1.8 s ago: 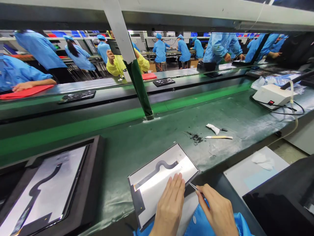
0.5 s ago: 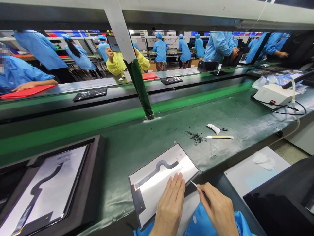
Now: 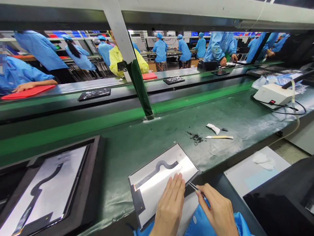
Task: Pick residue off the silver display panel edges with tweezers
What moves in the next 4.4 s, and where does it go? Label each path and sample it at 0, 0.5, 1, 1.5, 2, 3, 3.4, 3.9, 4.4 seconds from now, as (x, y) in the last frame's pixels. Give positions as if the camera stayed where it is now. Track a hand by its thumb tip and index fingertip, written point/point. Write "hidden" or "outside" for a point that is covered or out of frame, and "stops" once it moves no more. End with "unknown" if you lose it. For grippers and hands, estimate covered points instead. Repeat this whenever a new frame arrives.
metal tweezers: (196, 188) (196, 187) (202, 181) (211, 170) (217, 164) (209, 159) (209, 158) (208, 156) (207, 155)
left hand: (177, 192)/(184, 181) (178, 192)/(184, 181) (179, 190)/(185, 180) (178, 190)/(185, 180) (178, 190)/(185, 180) (182, 190)/(191, 182) stops
right hand: (200, 191)/(196, 192) (201, 190)/(196, 193) (206, 184)/(201, 188) (215, 173)/(210, 176) (222, 168)/(217, 171) (211, 160)/(207, 161) (209, 159)/(206, 160) (210, 156)/(206, 159) (209, 155)/(201, 149)

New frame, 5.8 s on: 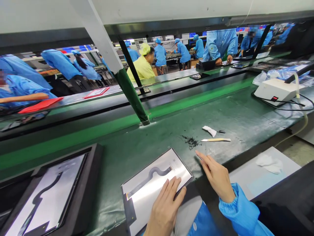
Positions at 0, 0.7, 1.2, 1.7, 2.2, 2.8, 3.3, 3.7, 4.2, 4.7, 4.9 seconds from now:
metal tweezers: (201, 159) (199, 157) (198, 185) (192, 192) (193, 193) (192, 192) (192, 191) (193, 194) (195, 204) (193, 197) (195, 200)
left hand: (172, 197)/(184, 189) (189, 150)/(191, 152) (188, 149)/(187, 150) (178, 197)/(179, 179) (178, 196)/(181, 180) (178, 196)/(180, 179) (178, 197)/(181, 179) (178, 196)/(181, 181) (168, 200)/(186, 186) (174, 196)/(180, 179) (175, 196)/(178, 179)
right hand: (203, 160)/(196, 151) (199, 157)/(198, 157) (202, 187)/(198, 187) (196, 196)/(192, 195) (196, 195)/(192, 196) (195, 195)/(192, 199) (192, 190)/(196, 203) (189, 191)/(193, 200) (191, 194)/(191, 202) (191, 192)/(193, 204) (193, 192)/(190, 202)

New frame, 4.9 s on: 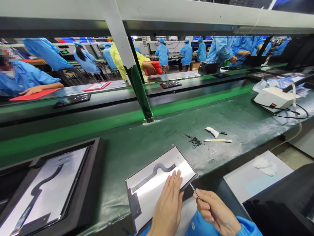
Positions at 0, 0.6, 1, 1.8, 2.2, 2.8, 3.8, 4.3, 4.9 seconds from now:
metal tweezers: (199, 196) (197, 192) (201, 196) (199, 192) (198, 189) (197, 188) (196, 187) (198, 189) (197, 187)
right hand: (198, 188)/(194, 198) (196, 188)/(194, 197) (197, 186)/(195, 196) (197, 183)/(194, 194) (196, 184)/(196, 194) (195, 186)/(199, 194) (196, 185)/(198, 194) (197, 183)/(198, 193) (197, 184)/(199, 191)

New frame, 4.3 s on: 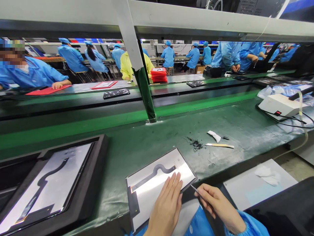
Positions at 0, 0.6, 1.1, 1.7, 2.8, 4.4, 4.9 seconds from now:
silver display panel with flex cable: (158, 187) (158, 187) (158, 187) (158, 187) (158, 186) (156, 180) (154, 180)
metal tweezers: (198, 193) (196, 191) (197, 190) (198, 189) (215, 173) (206, 200) (209, 181)
left hand: (179, 194)/(184, 180) (179, 194)/(183, 181) (178, 194)/(184, 181) (178, 194)/(185, 179) (177, 194)/(184, 181) (180, 183)/(181, 196) (194, 158)/(198, 159)
right hand: (197, 187)/(197, 197) (196, 187)/(198, 196) (196, 188)/(197, 198) (200, 185)/(196, 196) (217, 171)/(211, 179) (207, 200)/(205, 200) (212, 183)/(209, 187)

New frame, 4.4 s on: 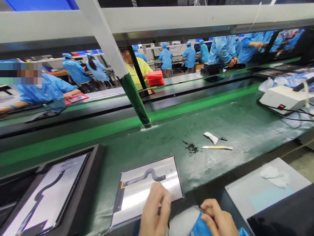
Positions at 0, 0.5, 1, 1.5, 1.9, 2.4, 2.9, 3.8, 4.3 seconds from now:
silver display panel with flex cable: (148, 190) (145, 191) (145, 191) (145, 191) (145, 191) (145, 191) (146, 189) (148, 183) (148, 183)
metal tweezers: (202, 210) (206, 188) (203, 188) (203, 180) (203, 174) (208, 173) (203, 174) (208, 166) (162, 141)
scalpel with cream handle: (217, 147) (217, 147) (217, 147) (217, 147) (217, 147) (217, 147) (217, 147) (217, 147) (211, 149)
left hand: (168, 195)/(170, 209) (188, 163)/(193, 165) (194, 184)/(198, 188) (182, 155)/(185, 161) (195, 166)/(197, 171) (183, 148)/(185, 153) (178, 200)/(185, 185) (200, 165)/(205, 169) (168, 144)/(169, 143)
right hand: (203, 210)/(201, 210) (208, 190)/(206, 194) unknown

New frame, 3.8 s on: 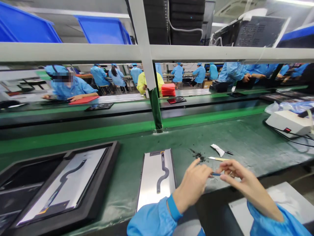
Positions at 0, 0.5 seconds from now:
metal tweezers: (215, 174) (177, 145)
left hand: (208, 171)/(213, 176) (182, 148)/(182, 148)
right hand: (221, 168)/(220, 167) (218, 158)/(218, 163)

